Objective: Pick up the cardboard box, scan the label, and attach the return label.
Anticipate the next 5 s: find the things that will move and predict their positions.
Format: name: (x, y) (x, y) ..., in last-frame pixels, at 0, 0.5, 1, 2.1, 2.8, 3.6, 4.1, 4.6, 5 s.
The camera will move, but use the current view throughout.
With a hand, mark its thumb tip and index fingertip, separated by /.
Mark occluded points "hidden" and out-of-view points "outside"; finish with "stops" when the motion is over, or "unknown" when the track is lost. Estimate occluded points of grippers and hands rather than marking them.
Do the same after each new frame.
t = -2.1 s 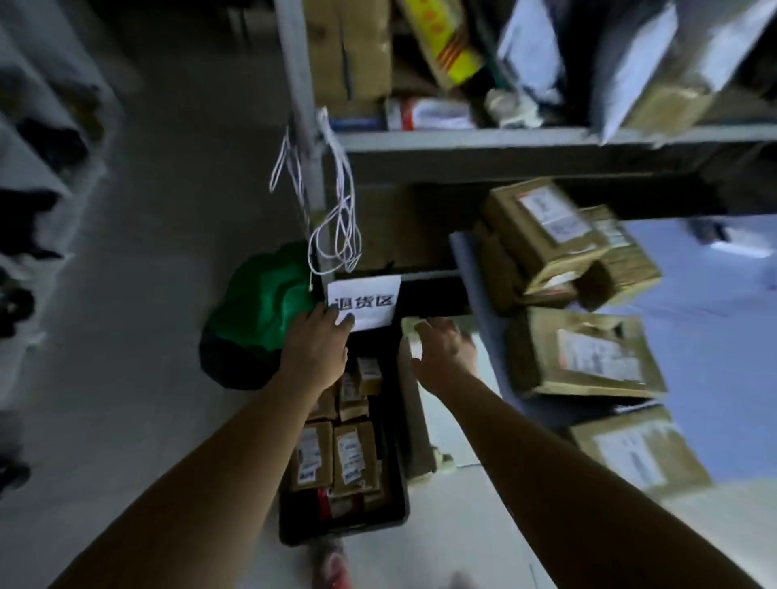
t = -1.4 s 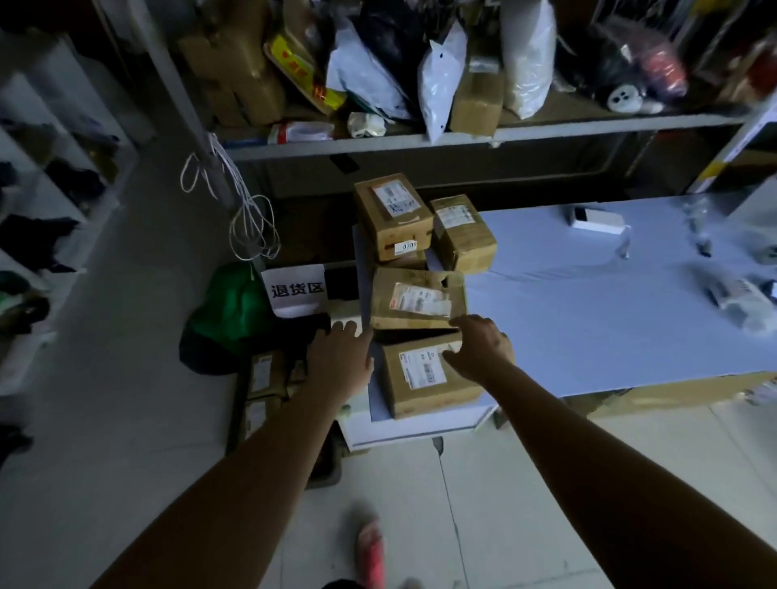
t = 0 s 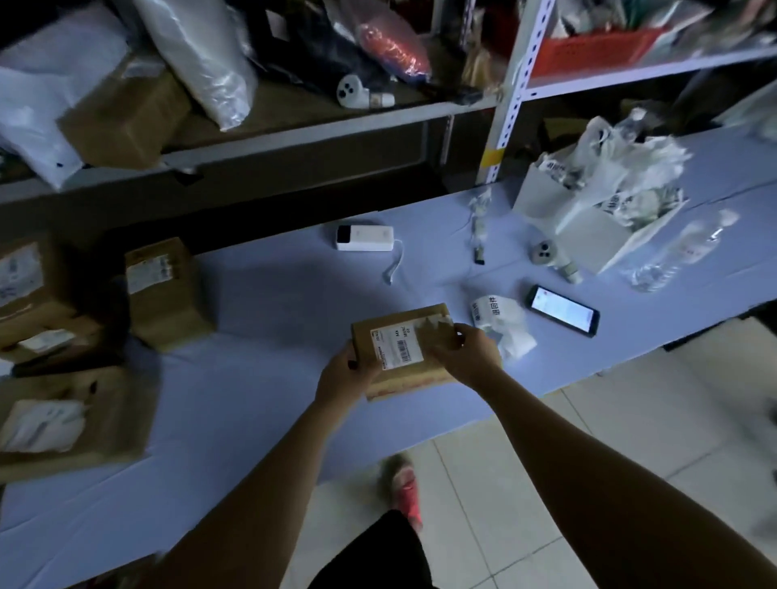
small cardboard box with torn shipping label: (403, 350) (426, 320) (430, 322) (434, 316) (413, 296) (423, 298) stops
black handheld scanner with lit screen: (563, 310) (563, 310) (555, 303) (517, 295) (520, 270) (565, 283) (569, 306) stops
white strip of return labels: (504, 324) (504, 324) (504, 324) (504, 324) (504, 324) (504, 324) (504, 324) (512, 319) (532, 314)
left hand: (382, 360)/(378, 346) (408, 314)/(380, 312) (426, 330)/(408, 341) (441, 340)/(393, 294) (441, 316)/(383, 287) (452, 309)/(376, 295) (440, 317)/(390, 291) (475, 294)/(468, 287) (508, 275)/(500, 281)
right hand: (427, 342)/(441, 341) (478, 289)/(487, 281) (540, 317)/(544, 290) (500, 318)/(488, 287) (506, 298)/(483, 253) (536, 298)/(543, 278) (533, 318)/(545, 290) (500, 296)/(500, 298) (506, 275)/(500, 281)

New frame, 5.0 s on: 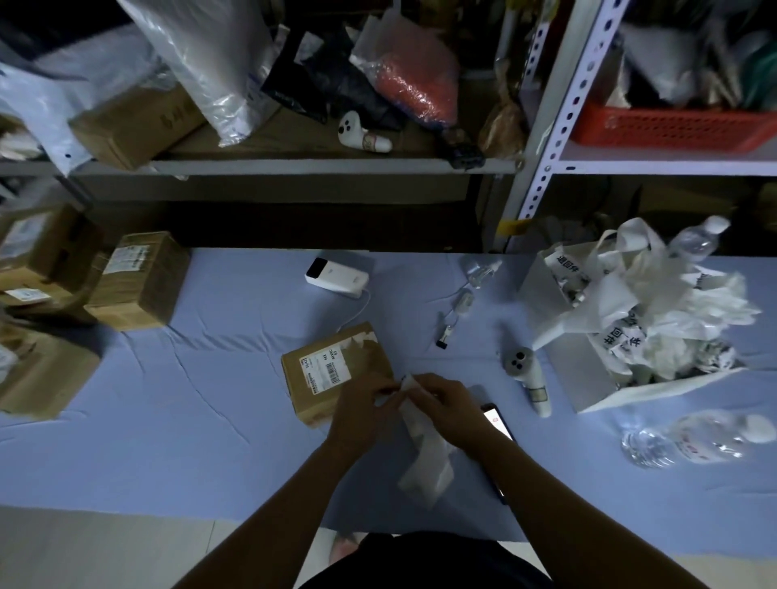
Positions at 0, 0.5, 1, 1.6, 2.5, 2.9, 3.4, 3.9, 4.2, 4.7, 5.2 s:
small cardboard box with torn shipping label: (334, 369) (334, 369) (334, 369) (334, 369) (334, 369) (334, 369) (334, 369) (337, 369) (339, 369) (264, 434) outside
white return sticker with black characters: hidden hidden (383, 366) (374, 391) (370, 372) (369, 358) (363, 361) (365, 363) (363, 366) (293, 430) outside
left hand: (409, 388)/(406, 388) (412, 390)/(408, 387) (368, 366)/(371, 371) (372, 403)/(342, 379) (352, 376)/(352, 376) (351, 360)/(351, 362) (345, 362)/(346, 359) (346, 365)/(335, 361) (321, 379)/(295, 373) (231, 469)/(206, 450) outside
right hand: (412, 386)/(402, 390) (420, 390)/(412, 386) (443, 392)/(440, 401) (384, 366)/(389, 349) (385, 367)/(389, 351) (381, 351)/(386, 340) (372, 357)/(380, 352) (384, 358)/(377, 353) (381, 368)/(378, 360) (303, 438)/(310, 414) outside/(17, 575)

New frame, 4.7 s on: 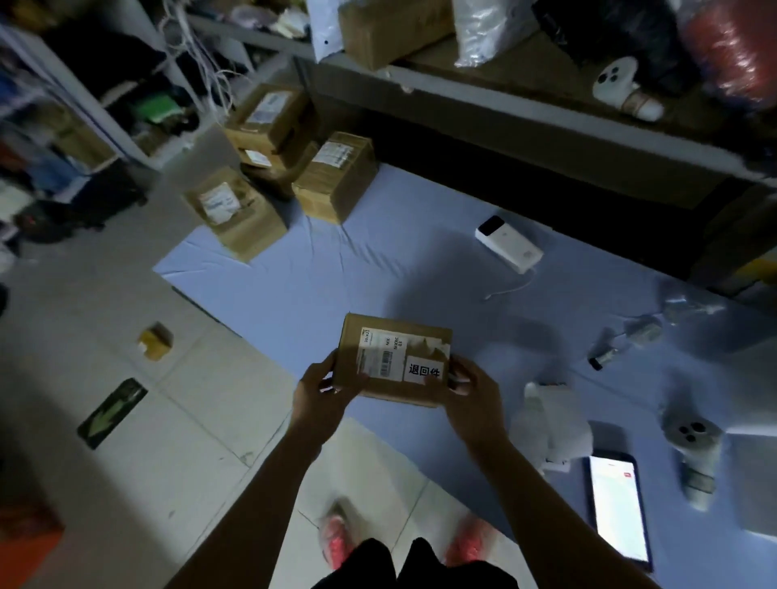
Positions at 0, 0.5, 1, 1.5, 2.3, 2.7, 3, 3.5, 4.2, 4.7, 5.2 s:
small cardboard box with torn shipping label: (395, 359) (165, 378) (68, 317) (89, 247) (196, 280) (190, 278) stops
worn cardboard box with slanted shipping label: (234, 214) (234, 214) (234, 214) (234, 214) (234, 214) (234, 214) (234, 214) (234, 214) (234, 214) (234, 213) (265, 229)
white return sticker with black characters: (424, 370) (174, 381) (73, 311) (89, 244) (196, 281) (189, 279) (187, 281) (187, 281) hidden hidden hidden
left hand: (365, 375)/(351, 349) (116, 402)/(105, 381) (20, 330)/(17, 319) (56, 249)/(55, 245) (178, 275)/(181, 276) (172, 274)/(175, 271) (148, 231)/(152, 223) (68, 141)/(77, 120) (65, 177)/(79, 164) (149, 181)/(151, 177) (204, 203)/(213, 185)
right hand: (427, 381)/(439, 363) (194, 389)/(208, 366) (84, 319)/(102, 303) (93, 249)/(106, 239) (192, 284)/(201, 280) (187, 284)/(200, 284) (171, 250)/(185, 244) (89, 166)/(106, 154) (96, 223)/(121, 196) (183, 217)/(220, 201) (216, 216)/(250, 215)

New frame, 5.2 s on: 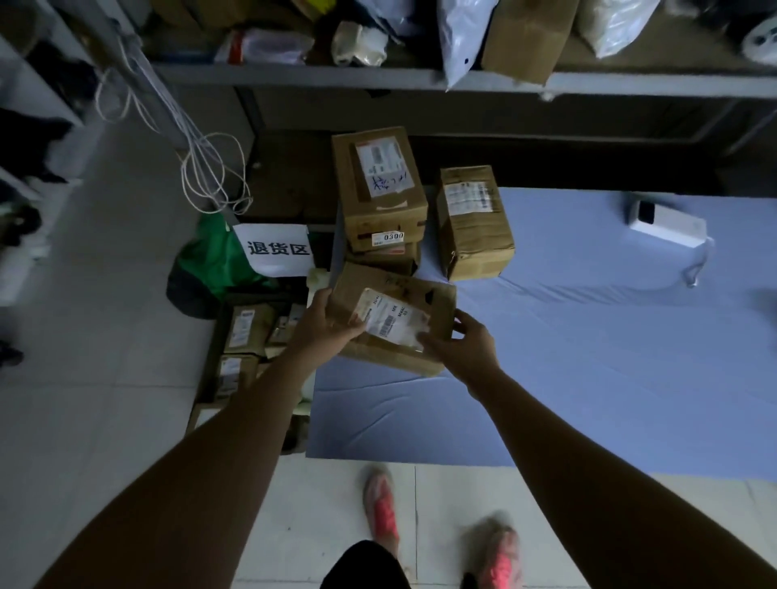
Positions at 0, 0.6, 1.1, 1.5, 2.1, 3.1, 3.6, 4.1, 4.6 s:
worn cardboard box with slanted shipping label: (391, 318) (561, 339) (725, 327) (751, 337) outside outside outside outside outside
left hand: (366, 326)/(343, 296) (564, 358)/(528, 323) (737, 344)/(697, 310) outside/(712, 312) outside/(724, 346) outside/(739, 285) outside/(727, 299) outside/(721, 301) outside/(728, 298)
right hand: (419, 336)/(441, 313) (637, 360)/(650, 337) outside outside outside outside outside outside outside

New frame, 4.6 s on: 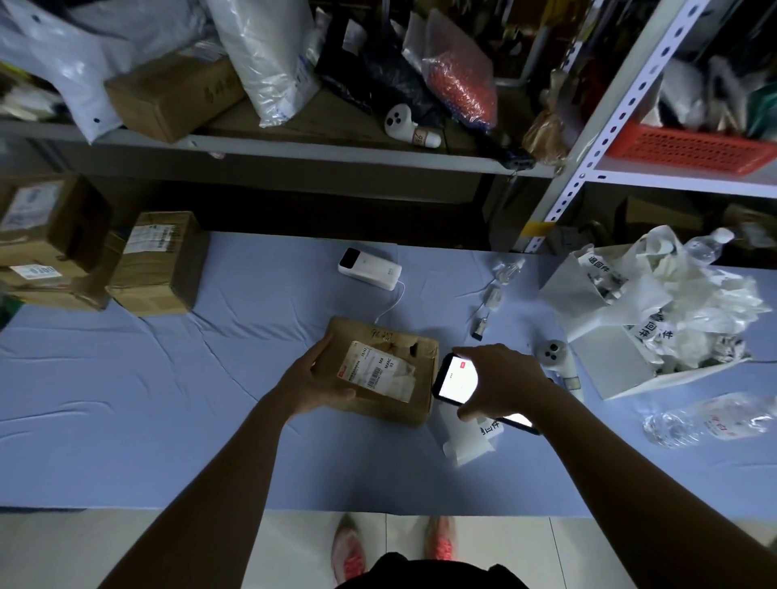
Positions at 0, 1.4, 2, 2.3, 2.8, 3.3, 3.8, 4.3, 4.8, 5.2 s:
black handheld scanner with lit screen: (484, 393) (541, 427) stops
white strip of return labels: (469, 435) (461, 410) (465, 406) (462, 404) (466, 409) (465, 408) (463, 404) (469, 412) stops
white return sticker with black characters: hidden hidden hidden hidden hidden hidden hidden (430, 336) (428, 346) (390, 349)
left hand: (353, 398)/(333, 333) (357, 387)/(331, 350) (373, 369)/(366, 350) (467, 371)/(459, 354) (468, 358)/(455, 357) (457, 352)/(451, 359) (454, 360)/(455, 358) (418, 325)/(420, 345) (433, 373)/(401, 346) (375, 347)/(375, 345)
right hand: (453, 411)/(452, 355) (461, 411)/(480, 405) (464, 376)/(461, 345) (469, 395)/(477, 341) (466, 398)/(472, 339) (470, 394)/(474, 341) (476, 384)/(479, 338) (480, 377)/(495, 349) (441, 342)/(449, 319) (402, 349)/(409, 335)

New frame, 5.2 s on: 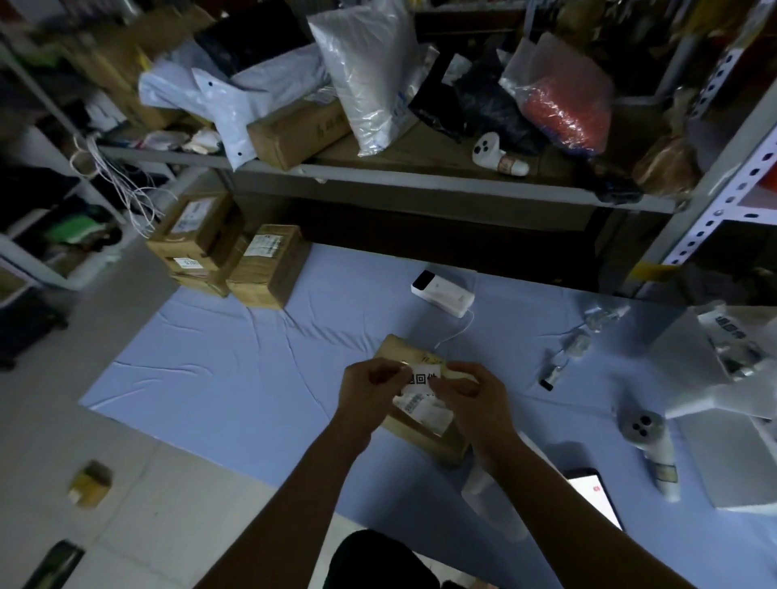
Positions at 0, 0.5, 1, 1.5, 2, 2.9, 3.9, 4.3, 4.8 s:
worn cardboard box with slanted shipping label: (422, 403) (422, 403) (422, 403) (415, 398) (232, 420) outside (166, 367) (165, 373) (170, 378)
white return sticker with black characters: (421, 378) (397, 345) (395, 346) (383, 349) (164, 393) outside (143, 344) (144, 348) (34, 308)
left hand: (407, 373)/(408, 371) (390, 342)/(389, 341) (388, 342)/(384, 347) (374, 386)/(375, 369) (179, 436)/(175, 418) outside (128, 362)/(133, 357) (130, 364)/(133, 357) (61, 271)/(71, 254)
right hand: (432, 381)/(444, 368) (407, 353)/(420, 347) (424, 358)/(426, 355) (426, 393)/(457, 400) (237, 416)/(268, 391) outside (148, 361)/(175, 357) (153, 369)/(170, 360) (87, 289)/(100, 282)

